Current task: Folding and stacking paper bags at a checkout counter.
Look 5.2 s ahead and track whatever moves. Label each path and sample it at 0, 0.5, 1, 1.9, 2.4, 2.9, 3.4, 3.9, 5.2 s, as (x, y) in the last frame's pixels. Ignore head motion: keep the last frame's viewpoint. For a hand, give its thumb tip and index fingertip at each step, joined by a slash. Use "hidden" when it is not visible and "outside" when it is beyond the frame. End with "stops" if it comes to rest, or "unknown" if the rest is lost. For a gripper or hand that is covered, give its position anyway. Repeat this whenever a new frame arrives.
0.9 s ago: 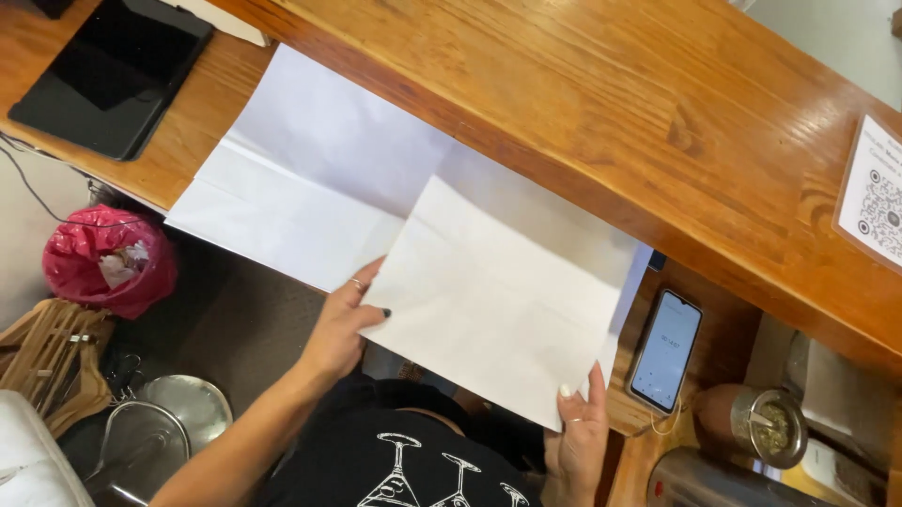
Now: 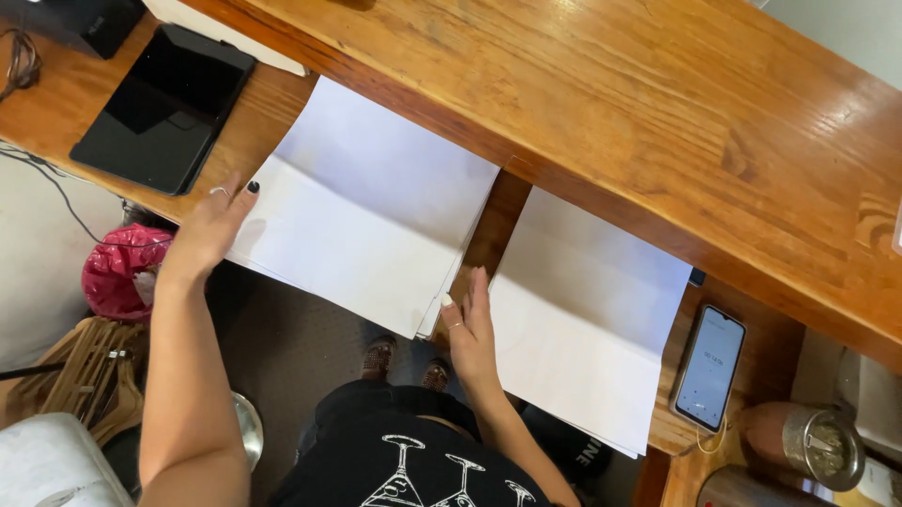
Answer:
white paper bag: (585, 317) (585, 317) (579, 312) (580, 323) (383, 213) (363, 219) (363, 219) (363, 219) hidden
white paper bag: hidden hidden hidden hidden (584, 331) (584, 331) (583, 326) (537, 331) (380, 223)
left hand: (260, 186)/(241, 178) (259, 215)/(234, 174) (490, 414)/(502, 347) (465, 335)/(471, 306) (270, 203)/(263, 184) (392, 302)/(368, 246) (505, 416)/(516, 328) (429, 326)/(418, 270) (512, 401)/(511, 322)
right hand: (444, 304)/(483, 271) (520, 316)/(524, 275) (612, 425)/(645, 412) (623, 435)/(660, 406) (461, 309)/(472, 275) (538, 339)/(580, 311) (625, 430)/(639, 405) (604, 415)/(631, 389) (629, 416)/(657, 406)

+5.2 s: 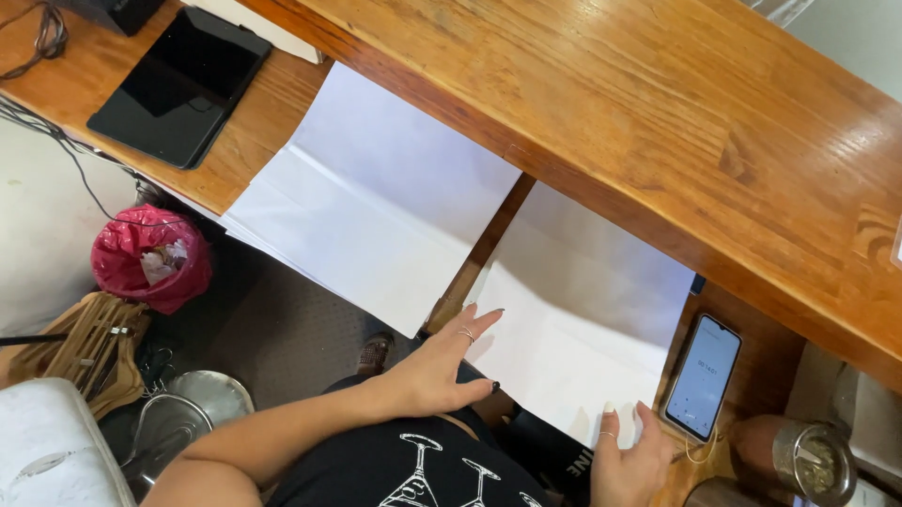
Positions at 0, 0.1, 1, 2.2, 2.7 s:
white paper bag: (581, 313) (570, 354) (389, 223) (364, 199) hidden
white paper bag: hidden (602, 267) (602, 267) (566, 324) (375, 211)
left hand: (492, 386)/(498, 310) (486, 358)/(481, 287) (308, 233)/(297, 202) (456, 330)/(462, 269) (252, 209)/(244, 164)
right hand: (613, 415)/(642, 407) (627, 418)/(680, 420) (442, 302)/(462, 272) (611, 412)/(635, 401) (429, 298)/(439, 292)

